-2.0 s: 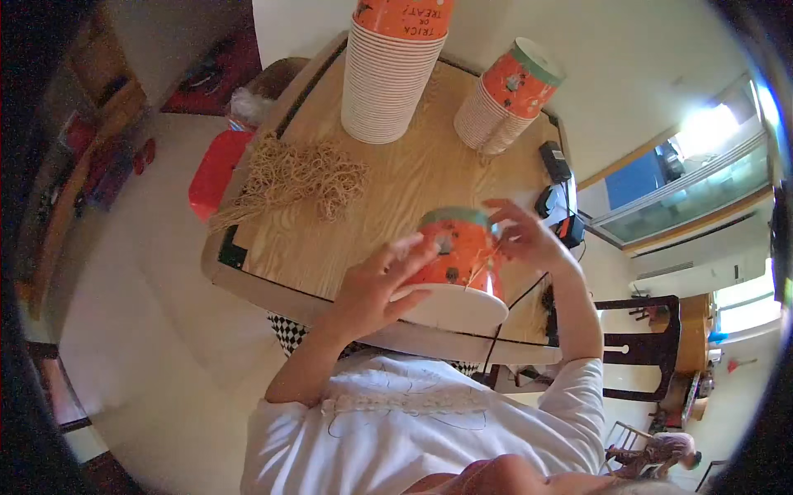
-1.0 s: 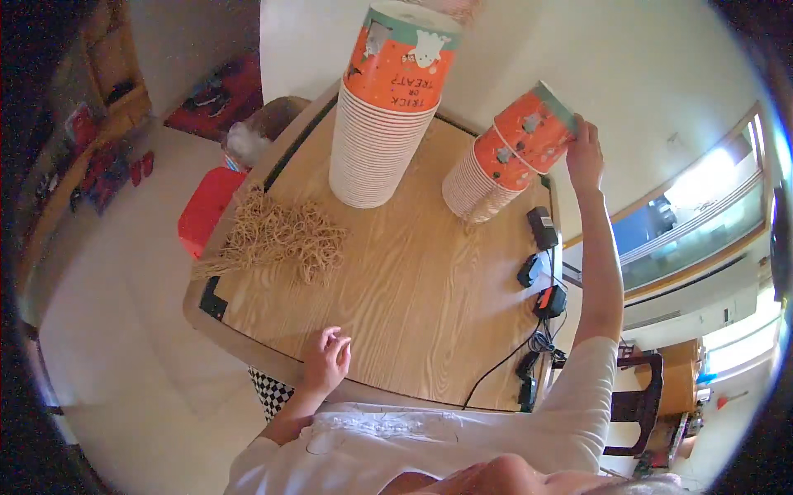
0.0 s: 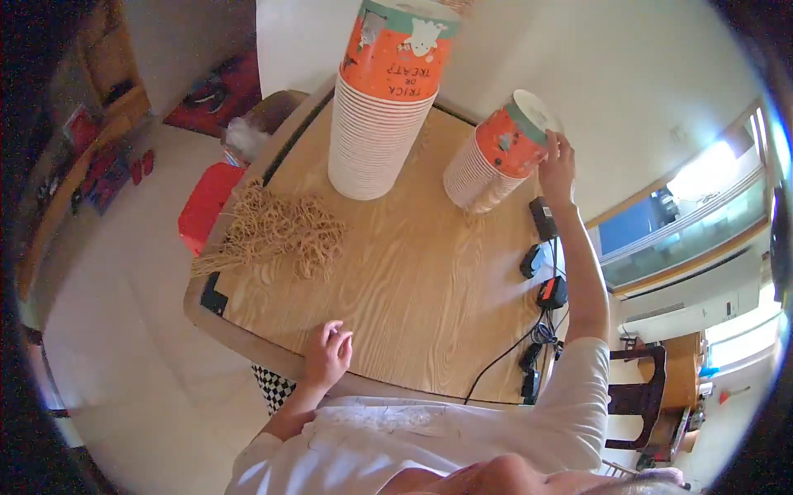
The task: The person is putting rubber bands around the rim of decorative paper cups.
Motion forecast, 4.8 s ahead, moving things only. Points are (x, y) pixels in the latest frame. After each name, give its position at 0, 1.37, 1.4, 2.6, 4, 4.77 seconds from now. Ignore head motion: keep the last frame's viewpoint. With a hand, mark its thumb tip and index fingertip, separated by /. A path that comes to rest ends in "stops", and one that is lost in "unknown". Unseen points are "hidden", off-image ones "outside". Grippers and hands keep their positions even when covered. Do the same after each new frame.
orange Halloween paper cup: (399, 52) (421, 40) (423, 40) (405, 268) (411, 32) (396, 63)
orange Halloween paper cup: hidden hidden hidden (361, 309) (395, 330) (417, 338)
left hand: (348, 343)/(348, 336) (355, 338)/(353, 334) (355, 338)/(352, 333) (316, 327)/(334, 305) (323, 336)/(345, 335) (387, 382)/(379, 375)
right hand: (547, 156)/(550, 132) (449, 15)/(452, 6) (450, 14)/(453, 6) (465, 278)/(470, 267) (431, 11)/outside (442, 243)/(440, 233)

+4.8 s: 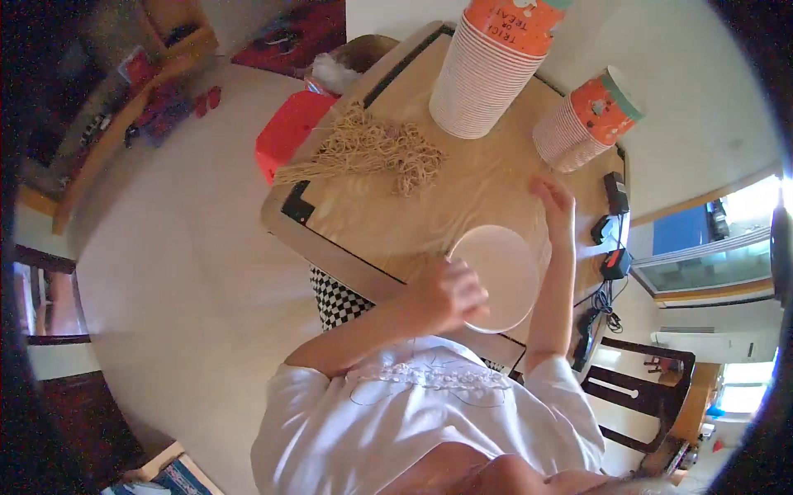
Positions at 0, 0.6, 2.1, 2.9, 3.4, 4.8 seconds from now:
orange Halloween paper cup: (492, 280) (476, 279) (462, 279) (458, 291) (456, 289) (429, 283)
piece of tan twine: hidden hidden (460, 241) (408, 278) (406, 277) (485, 254)
left hand: (477, 304)/(471, 296) (427, 151)/(425, 144) (453, 249)/(451, 247) (499, 282)/(496, 278) (503, 280)/(502, 273) (472, 253)/(469, 249)
right hand: (536, 187)/(534, 178) (533, 217)/(530, 219) (506, 253)/(503, 247) (501, 287)/(506, 274) (510, 273)/(511, 276) (492, 269)/(500, 257)

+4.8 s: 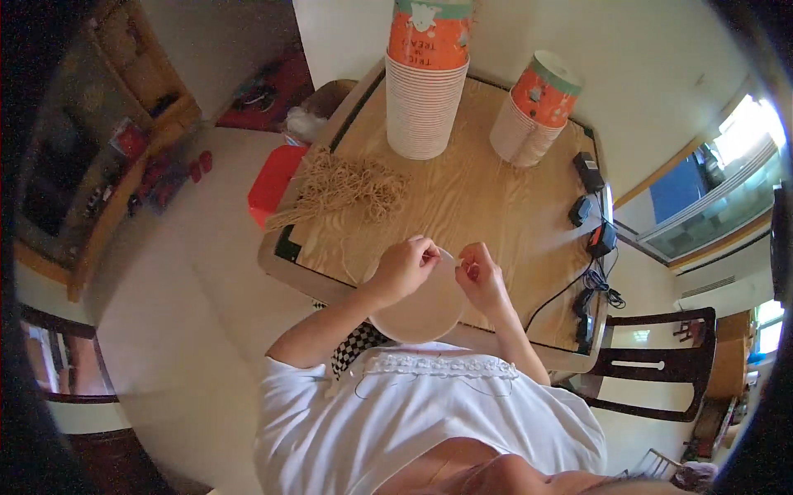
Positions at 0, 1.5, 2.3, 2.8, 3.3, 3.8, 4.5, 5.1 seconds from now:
orange Halloween paper cup: (416, 297) (413, 286) (450, 321) (443, 327) (439, 330) (445, 331) stops
piece of tan twine: (449, 257) (348, 262) (379, 280) (373, 279) (373, 278) (374, 278) (375, 280) (361, 273)
left hand: (435, 259)/(432, 256) (435, 247)/(435, 240) (446, 258)/(448, 258) (433, 269)/(435, 271) (445, 273)/(445, 276) (446, 268)/(446, 271) (444, 271)/(442, 272) (422, 279)/(417, 281)
right hand: (460, 269)/(465, 257) (455, 249)/(452, 252) (454, 237)/(449, 240) (450, 275)/(444, 274) (449, 251)/(451, 262) (458, 249)/(454, 254) (469, 253)/(467, 260) (454, 263)/(455, 270)

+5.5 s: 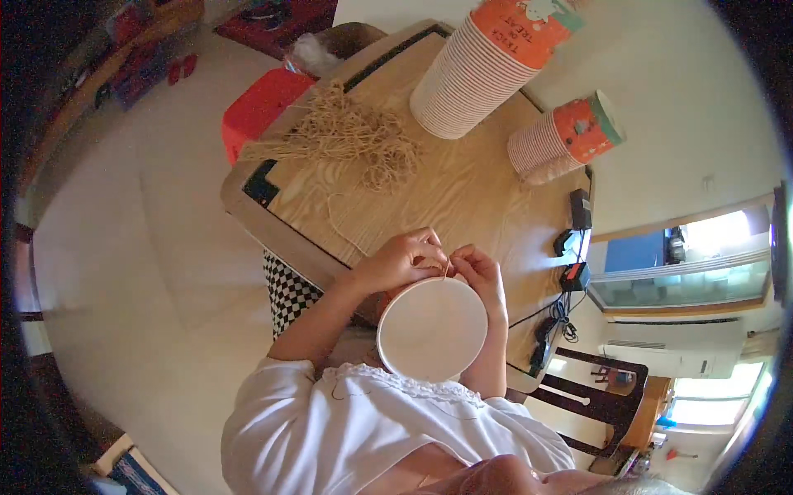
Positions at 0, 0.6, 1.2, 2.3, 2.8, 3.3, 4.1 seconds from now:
left hand: (442, 276)/(444, 266) (444, 260)/(447, 270) (448, 268)/(451, 264) (440, 260)/(442, 259) (438, 258)/(440, 258) (442, 271)/(446, 255) (438, 266)/(438, 259)

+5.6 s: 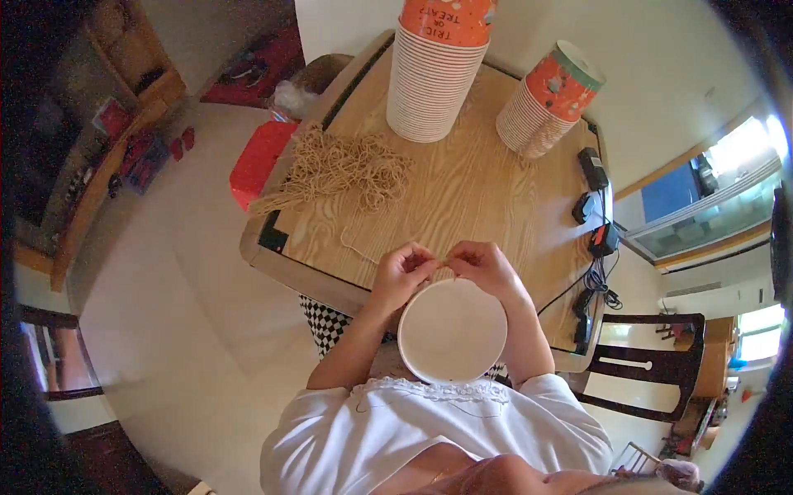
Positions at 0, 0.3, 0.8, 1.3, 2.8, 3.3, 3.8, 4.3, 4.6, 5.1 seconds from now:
left hand: (436, 263)/(432, 261) (445, 263)/(443, 255) (445, 252)/(443, 256) (443, 250)/(442, 253) (435, 248)/(437, 250) (435, 246)/(435, 246) (437, 243)/(436, 243) (438, 246)/(439, 243) stops
right hand: (450, 264)/(448, 266) (452, 264)/(449, 265) (446, 262)/(450, 260) (452, 257)/(452, 258) (451, 258)/(453, 264) (452, 259)/(454, 263) (449, 255)/(451, 263) (451, 255)/(451, 259) (451, 245)/(450, 245) (449, 252)/(449, 250)

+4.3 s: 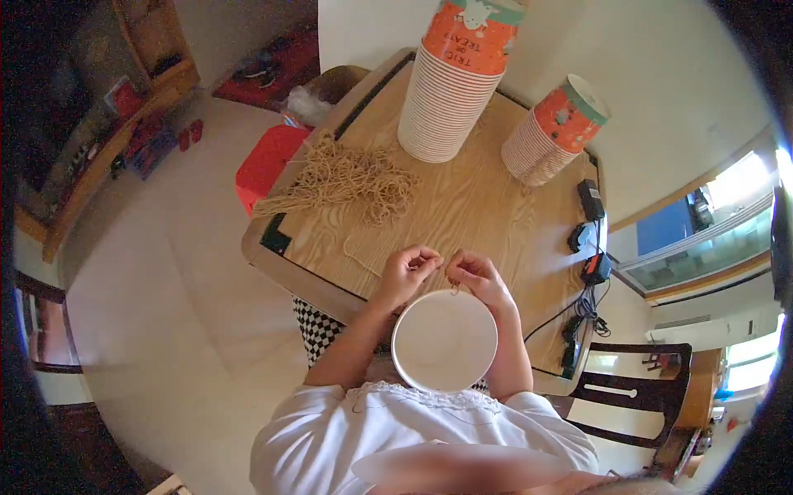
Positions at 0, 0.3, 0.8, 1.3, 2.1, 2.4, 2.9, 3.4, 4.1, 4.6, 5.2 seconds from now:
orange Halloween paper cup: (445, 340) (446, 339) (450, 335) (451, 333) (446, 346) (443, 345) (441, 342) (442, 347) (473, 297) (469, 320) (452, 283)
piece of tan twine: (369, 270) (372, 269) (375, 272) (374, 272) (373, 271) (373, 271) (374, 272) (373, 271) (406, 255) (420, 303) (417, 256)
left hand: (438, 263)/(439, 260) (437, 268)/(436, 267) (441, 266)/(440, 265) (439, 264)/(438, 263) (433, 268)/(430, 266) (450, 285)/(449, 278) (445, 275)/(445, 271) (446, 281)/(442, 276) (371, 258)/(382, 251) (362, 315)/(370, 301) (400, 261)/(402, 258)
right hand: (450, 272)/(450, 276) (450, 263)/(449, 263) (446, 270)/(447, 268) (445, 267)/(448, 268) (453, 298)/(455, 293) (452, 295)/(454, 290) (449, 288)/(450, 280) (452, 300)/(452, 294) (521, 286)/(520, 281) (497, 272)/(497, 262) (492, 295)/(486, 280)

